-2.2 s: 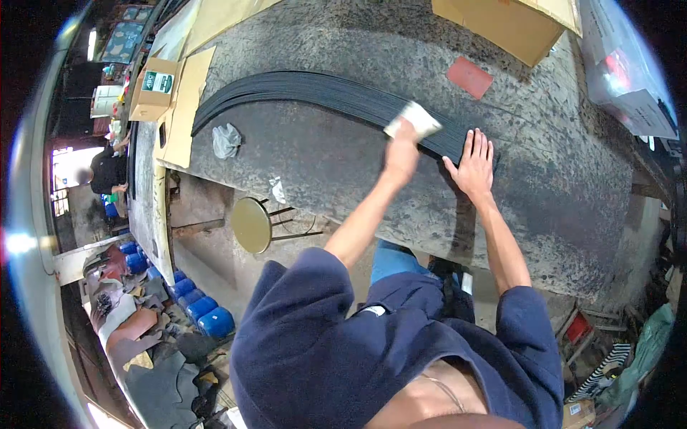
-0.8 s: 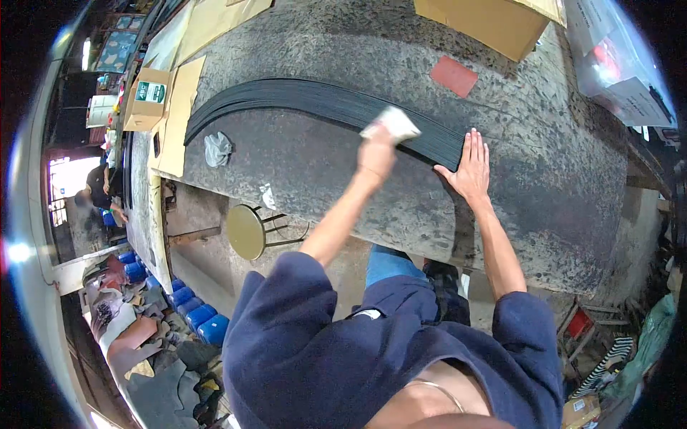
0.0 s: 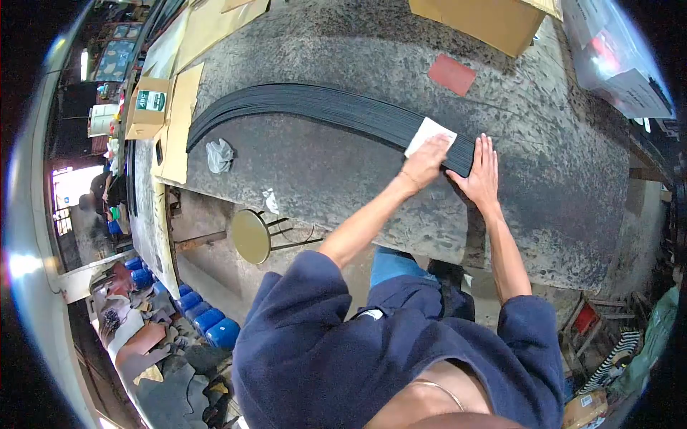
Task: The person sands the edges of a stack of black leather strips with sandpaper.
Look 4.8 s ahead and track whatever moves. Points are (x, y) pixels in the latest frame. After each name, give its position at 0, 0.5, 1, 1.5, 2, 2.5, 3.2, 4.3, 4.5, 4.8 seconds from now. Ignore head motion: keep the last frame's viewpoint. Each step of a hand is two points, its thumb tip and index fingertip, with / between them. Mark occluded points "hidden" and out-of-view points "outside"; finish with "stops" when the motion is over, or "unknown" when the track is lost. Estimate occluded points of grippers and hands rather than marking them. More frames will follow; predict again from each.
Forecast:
white-backed red sandpaper sheet: (430, 139) (403, 117) (371, 108) (415, 117) (428, 144) (379, 123) (393, 134) (379, 121) (448, 153) (373, 126)
left hand: (434, 156)/(441, 138) (412, 134)/(418, 122) (392, 117)/(394, 107) (406, 123)/(408, 115) (419, 157)/(424, 146) (384, 140)/(388, 130) (393, 149)/(396, 135) (396, 142)/(400, 135) (438, 159)/(439, 151) (395, 138)/(397, 131)

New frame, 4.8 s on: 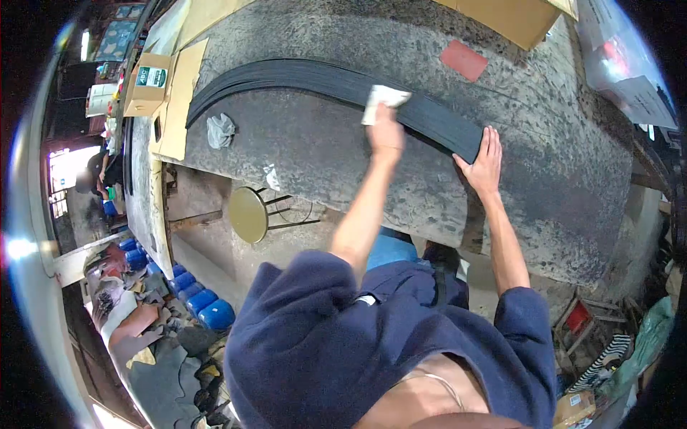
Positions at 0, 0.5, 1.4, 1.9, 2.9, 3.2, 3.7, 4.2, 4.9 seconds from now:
white-backed red sandpaper sheet: (383, 104) (453, 117) (427, 149) (437, 114) (413, 104) (399, 108) (462, 144) (464, 149) (475, 159)
stack of black leather strips: (326, 78) (326, 78) (325, 77) (333, 79) (337, 81) (340, 82) (338, 81) (336, 79) (331, 78)
left hand: (405, 117)/(407, 110) (444, 126)/(445, 118) (417, 138)/(419, 144) (384, 84)/(381, 68) (384, 115)/(383, 75) stops
right hand: (457, 155)/(488, 127) (455, 154)/(489, 126) (445, 153)/(442, 143) (407, 115)/(422, 102) (411, 126)/(411, 108) (402, 126)/(400, 107) (446, 156)/(452, 139) (443, 152)/(451, 137) (457, 162)/(470, 148)

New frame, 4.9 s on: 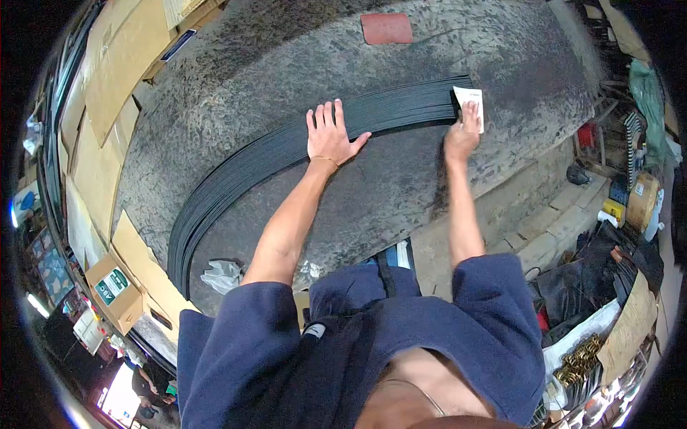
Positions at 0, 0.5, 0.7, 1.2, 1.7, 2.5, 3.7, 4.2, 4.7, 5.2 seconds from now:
white-backed red sandpaper sheet: (470, 108) (481, 139) (411, 124) (446, 116) (457, 113) (460, 134) (421, 160) (416, 154) (446, 92) (401, 97)
left hand: (367, 134)/(335, 100) (367, 144)/(362, 114) (369, 144)/(360, 112) (372, 146)/(358, 110) (374, 147)/(358, 111) (372, 142)/(359, 107) (367, 133)/(346, 92) (375, 130)/(355, 91) (387, 124)/(356, 88) (387, 126)/(356, 89)
right hand: (458, 121)/(458, 102) (468, 148)/(476, 133) (415, 141)/(410, 121) (435, 133)/(431, 115) (443, 128)/(442, 111) (448, 148)/(450, 134) (419, 169)/(432, 137) (407, 171)/(413, 144) (433, 105)/(437, 88) (420, 111)/(413, 96)

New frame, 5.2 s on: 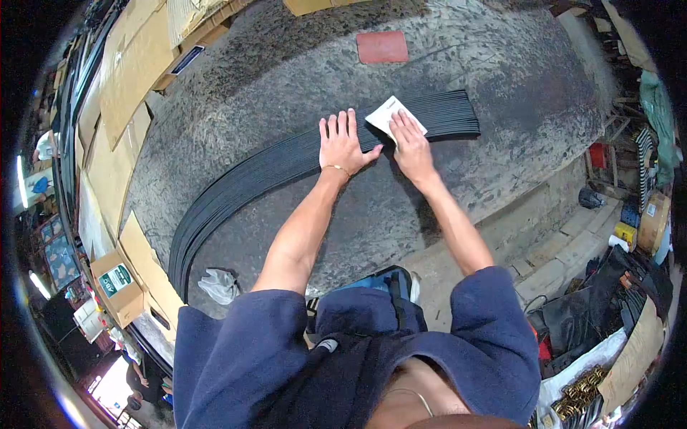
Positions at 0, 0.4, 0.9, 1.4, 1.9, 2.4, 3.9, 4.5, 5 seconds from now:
white-backed red sandpaper sheet: (394, 118) (414, 106) (415, 102) (437, 102) (388, 115) (465, 118) (459, 114) (440, 180) (440, 180)
stack of black leather strips: (294, 157) (291, 158) (289, 159) (290, 159) (292, 158) (292, 158) (293, 158) (313, 154) (322, 148)
left hand: (380, 148)/(349, 110) (379, 149)/(348, 110) (381, 148)/(349, 110) (379, 148)/(348, 109) (379, 148)/(348, 109) (378, 147)/(348, 110) (377, 146)/(349, 109) (385, 138)/(365, 104) (418, 117)/(397, 91)
right hand: (413, 132)/(406, 116) (419, 128)/(411, 109) (419, 122)/(415, 104) (431, 121)/(427, 107) (409, 128)/(402, 113) (450, 134)/(449, 119) (463, 141)/(464, 130) (458, 145)/(468, 126) (433, 114)/(442, 86)

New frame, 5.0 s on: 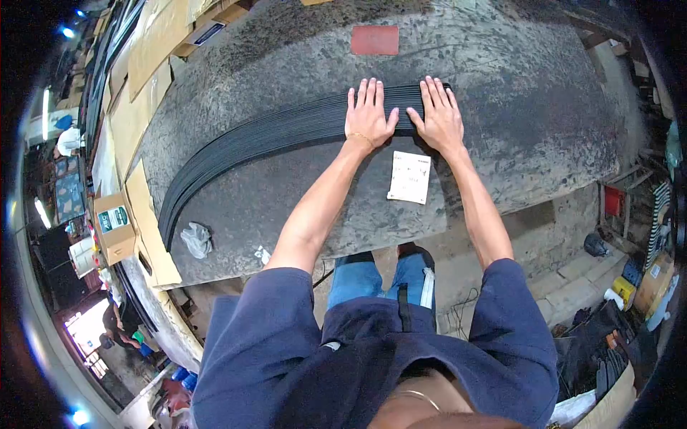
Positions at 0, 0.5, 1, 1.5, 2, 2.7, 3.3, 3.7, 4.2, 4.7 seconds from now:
white-backed red sandpaper sheet: (410, 177) (410, 177) (410, 177) (446, 156) (400, 118) (432, 107) (441, 90) (431, 86) (422, 107) (424, 117)
left hand: (395, 109)/(377, 81) (376, 119)/(361, 87) (377, 119)/(363, 88) (377, 116)/(364, 86) (371, 115)/(363, 87) stops
right hand: (410, 108)/(423, 81) (412, 107)/(424, 81) (414, 131)/(426, 109) (427, 168)/(435, 151) (411, 135)/(410, 115) (412, 125)/(411, 109) (414, 112)/(408, 95) (414, 103)/(412, 88) (425, 120)/(428, 107) (418, 133)/(421, 118)

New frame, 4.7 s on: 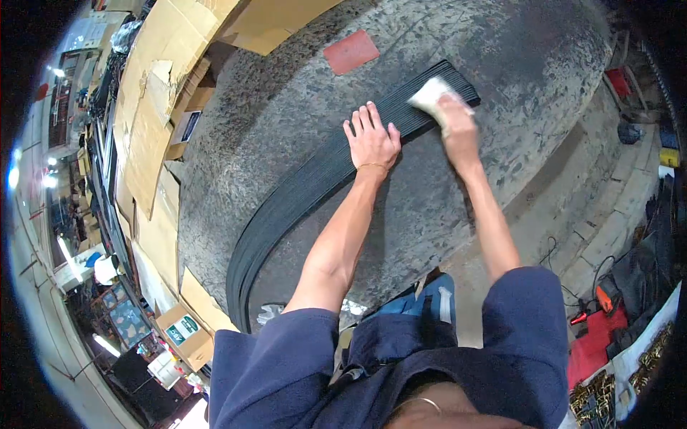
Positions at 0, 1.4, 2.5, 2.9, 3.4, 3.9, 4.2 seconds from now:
white-backed red sandpaper sheet: (438, 100) (421, 111) (393, 118) (421, 85) (355, 124) (353, 135) (370, 116)
stack of black leather strips: (319, 178) (301, 189) (301, 190) (297, 191) stops
left hand: (390, 125)/(368, 103) (335, 147)/(317, 136) (327, 151)/(318, 149) stops
right hand: (442, 118)/(437, 102) (432, 131)/(424, 113) (411, 131)/(403, 119) (407, 113)/(400, 99) (371, 144)/(364, 128) (365, 145)/(349, 131) (385, 123)/(371, 112)

